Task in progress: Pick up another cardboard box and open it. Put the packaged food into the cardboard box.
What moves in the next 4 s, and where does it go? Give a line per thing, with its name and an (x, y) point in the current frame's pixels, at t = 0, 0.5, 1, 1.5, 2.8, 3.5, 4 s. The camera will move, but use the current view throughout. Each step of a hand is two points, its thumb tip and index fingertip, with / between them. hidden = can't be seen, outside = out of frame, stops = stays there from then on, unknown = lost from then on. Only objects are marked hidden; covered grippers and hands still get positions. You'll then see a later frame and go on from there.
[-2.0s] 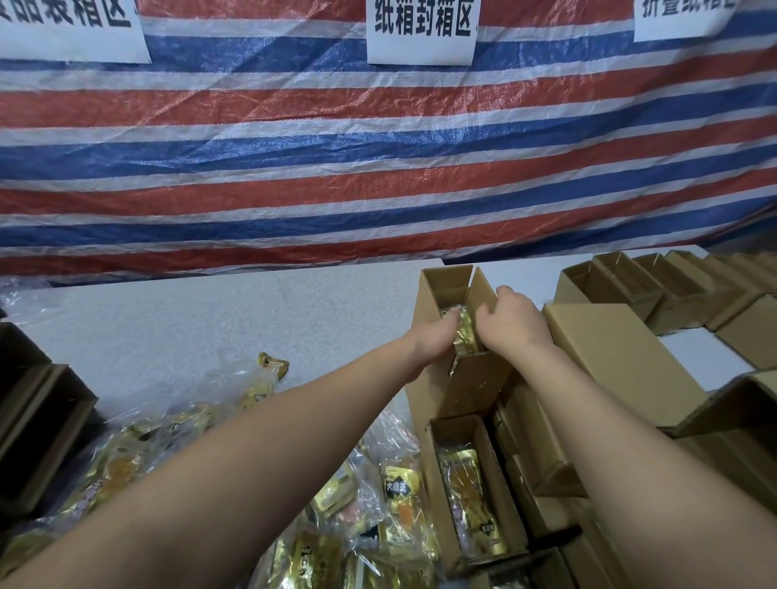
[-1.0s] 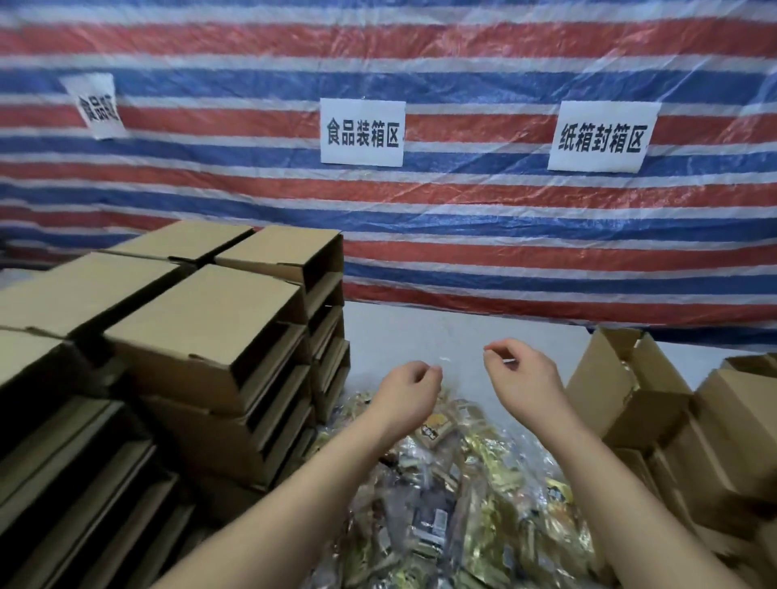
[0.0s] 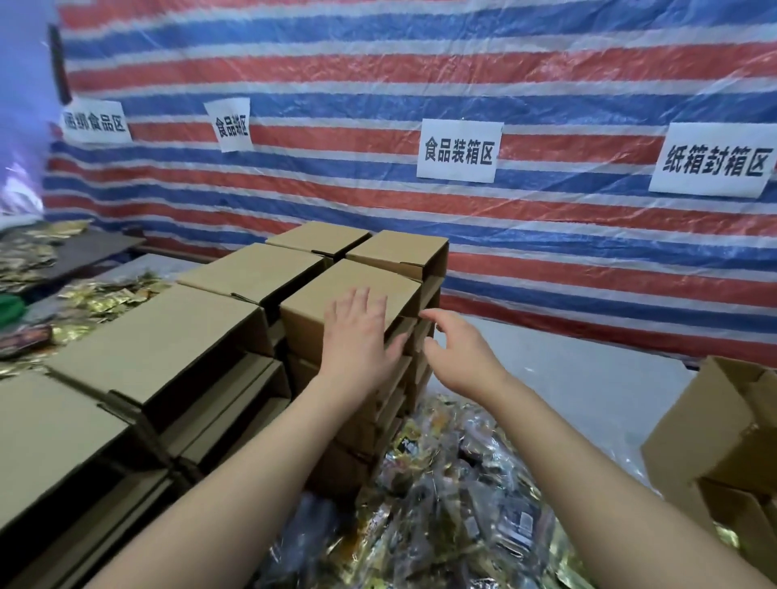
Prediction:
cardboard box: (346, 310) (372, 322) (514, 435) outside outside stops
bag of gold snack packets: (587, 555) (587, 555) (587, 555) (587, 555) (591, 533) (594, 484) (599, 476)
left hand: (404, 330)/(380, 291) (381, 307)/(389, 279) (490, 378)/(493, 381) outside (626, 588)/(565, 501) (617, 525)/(581, 497) (608, 508)/(587, 446)
right hand: (425, 336)/(418, 308) (439, 305)/(441, 259) (555, 381)/(565, 388) outside outside (633, 523)/(633, 537) (583, 448)/(565, 446)

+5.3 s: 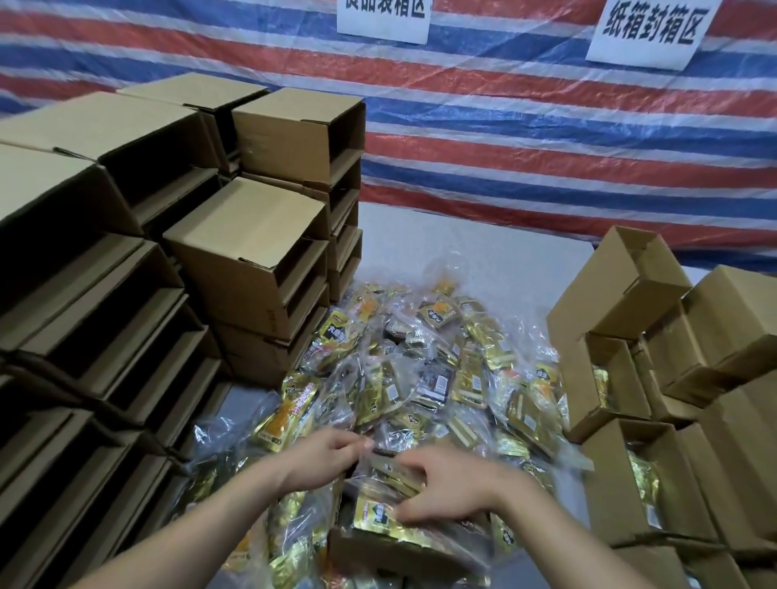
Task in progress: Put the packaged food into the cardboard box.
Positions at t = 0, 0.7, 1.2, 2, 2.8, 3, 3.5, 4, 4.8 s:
cardboard box: (407, 534) (408, 522) (409, 527) (418, 516) (412, 510) stops
bag of gold snack packets: (395, 500) (375, 518) (378, 520) (392, 525) stops
bag of gold, orange and black snack packets: hidden hidden hidden (348, 385) (341, 380) (334, 385) (351, 374) (454, 348) (501, 350)
left hand: (376, 440)/(375, 459) (376, 450)/(368, 476) (377, 456)/(374, 476) (378, 443)/(385, 449) (348, 403)/(326, 388) (321, 390)/(318, 395) (324, 361)/(328, 380) (442, 325)/(459, 347) (414, 412)/(419, 407)
right hand: (392, 512)/(401, 495) (391, 538)/(377, 497) (366, 521)/(390, 535) (422, 441)/(431, 469) (405, 442)/(411, 465) (406, 445)/(406, 458) (423, 441)/(418, 453) (449, 321)/(423, 336) (524, 307)/(480, 306)

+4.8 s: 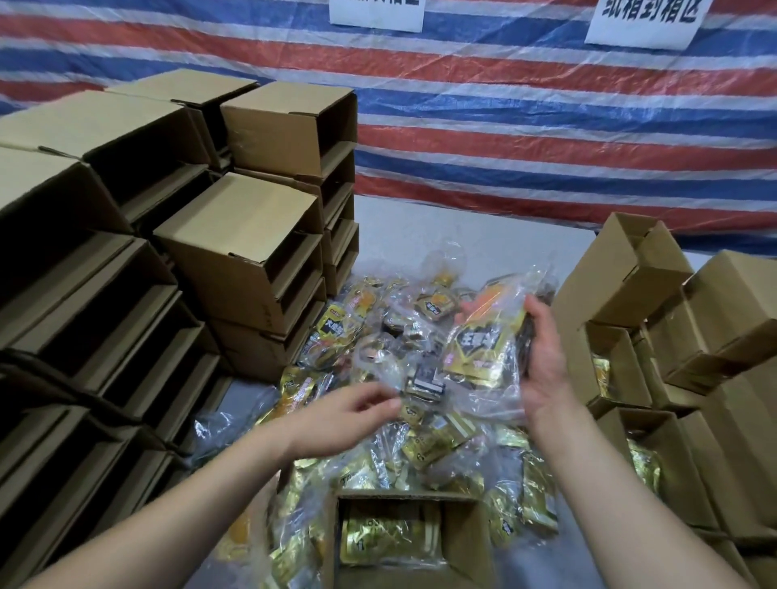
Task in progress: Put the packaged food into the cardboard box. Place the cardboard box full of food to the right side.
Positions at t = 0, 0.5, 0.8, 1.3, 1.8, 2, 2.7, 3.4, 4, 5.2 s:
cardboard box: (409, 540) (402, 519) (394, 523) (393, 528) (386, 526) (390, 523) (392, 521) (397, 522) (485, 424) (666, 328)
bag of gold, orange and black snack packets: (492, 340) (471, 372) (396, 492) (381, 510) (356, 505) (353, 510) (366, 516) (669, 311) stops
left hand: (405, 404)/(411, 399) (368, 456)/(374, 456) (363, 442)/(373, 448) (361, 446)/(374, 463) (360, 443)/(370, 462) (362, 446)/(366, 471) (357, 445)/(365, 470) (364, 445)/(367, 467) (442, 363)/(414, 340) (641, 319)/(639, 334)
right hand: (515, 295)/(472, 296) (456, 366)/(425, 347) (383, 518)/(352, 461) (361, 526)/(355, 492) (350, 527)/(348, 490) (350, 538)/(334, 490) (369, 506)/(383, 533) (392, 476)/(396, 485) (501, 382)/(503, 391) (699, 329)/(695, 319)

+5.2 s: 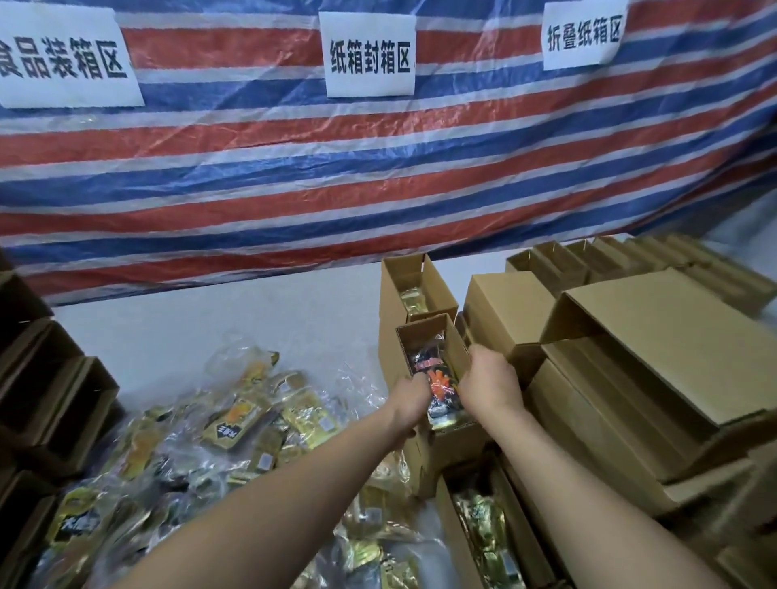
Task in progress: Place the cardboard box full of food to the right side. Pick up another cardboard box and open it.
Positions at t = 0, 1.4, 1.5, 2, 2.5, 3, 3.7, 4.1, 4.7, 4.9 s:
cardboard box: outside outside outside outside outside outside outside (61, 499) outside outside
left hand: (422, 378)/(432, 389) (430, 356)/(426, 367) (413, 348)/(407, 357) (178, 353)/(201, 368) outside outside outside outside outside outside
right hand: (472, 372)/(468, 359) (468, 353)/(473, 340) (456, 343)/(463, 328) (239, 330)/(233, 334) outside outside outside (67, 398)/(78, 402) outside outside

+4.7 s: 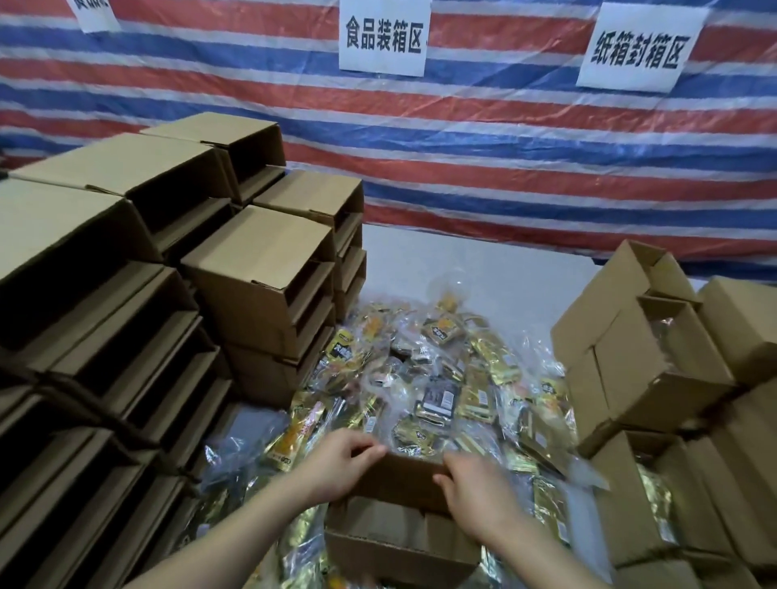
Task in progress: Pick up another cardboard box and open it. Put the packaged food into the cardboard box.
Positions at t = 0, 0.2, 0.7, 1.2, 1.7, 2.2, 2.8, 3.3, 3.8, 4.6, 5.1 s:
cardboard box: (403, 520) (400, 522) (419, 533) (419, 533) (419, 533) (419, 533) (419, 533) (423, 544) (414, 551) (418, 532) (409, 559)
bag of gold snack packets: (541, 437) (541, 437) (541, 437) (541, 437) (556, 444) (555, 390) (514, 338) (495, 379) (395, 510) (380, 535) (369, 559)
left hand: (387, 446)/(386, 464) (387, 449)/(389, 461) (442, 405)/(440, 420) (518, 423)/(516, 400) (546, 453)/(553, 411) (553, 418)/(532, 385) (518, 371)/(490, 334) (401, 465)/(397, 471) (381, 449)/(382, 486) (379, 453)/(358, 490) (387, 466)/(364, 498)
right hand: (434, 471)/(441, 478) (429, 472)/(439, 477) (444, 442)/(453, 469) (529, 449)/(530, 455) (571, 445)/(571, 439) (574, 395)/(585, 423) (495, 323)/(477, 324) (487, 356)/(467, 361) (385, 528)/(360, 505) (393, 556)/(390, 517) (406, 565)/(395, 538)

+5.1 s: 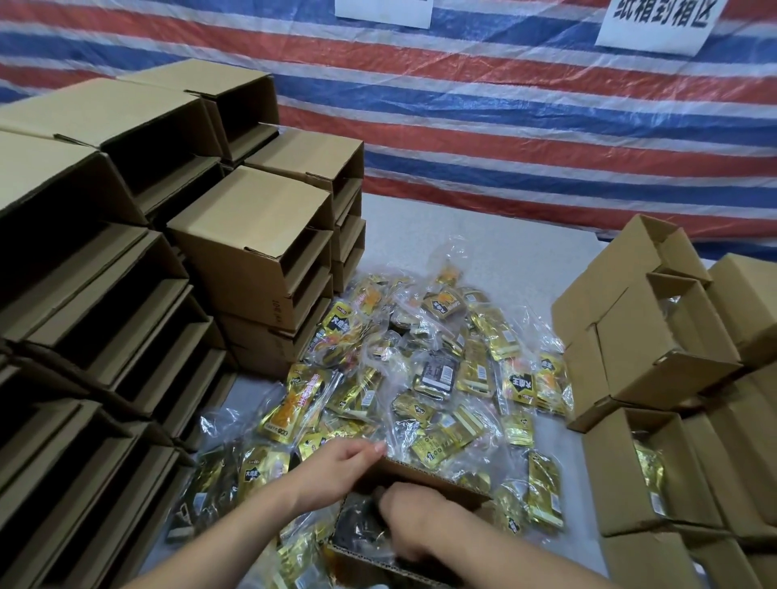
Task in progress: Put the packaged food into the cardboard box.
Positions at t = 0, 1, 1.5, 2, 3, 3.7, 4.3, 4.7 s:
cardboard box: (407, 528) (410, 510) (417, 512) (417, 512) hidden (426, 537) (414, 517) (418, 516)
bag of gold snack packets: (367, 528) (407, 522) (407, 522) (407, 522) (407, 522) (407, 522) hidden hidden
bag of black and gold snack packets: (437, 374) (437, 374) (437, 374) (443, 368) (512, 332) (529, 386) (381, 510) (387, 523)
left hand: (387, 441)/(364, 472) (386, 434)/(381, 468) (440, 372)/(438, 384) (460, 385)/(422, 345) (518, 344)/(494, 324) (406, 472)/(406, 486) (392, 441)/(385, 475) (384, 446)/(382, 475)
right hand: (404, 535)/(393, 509) (427, 430)/(427, 451) (457, 419)/(452, 440) (491, 393)/(494, 405) (526, 298)/(486, 315) (512, 378)/(475, 370) (385, 535)/(380, 495) (390, 532)/(379, 489)

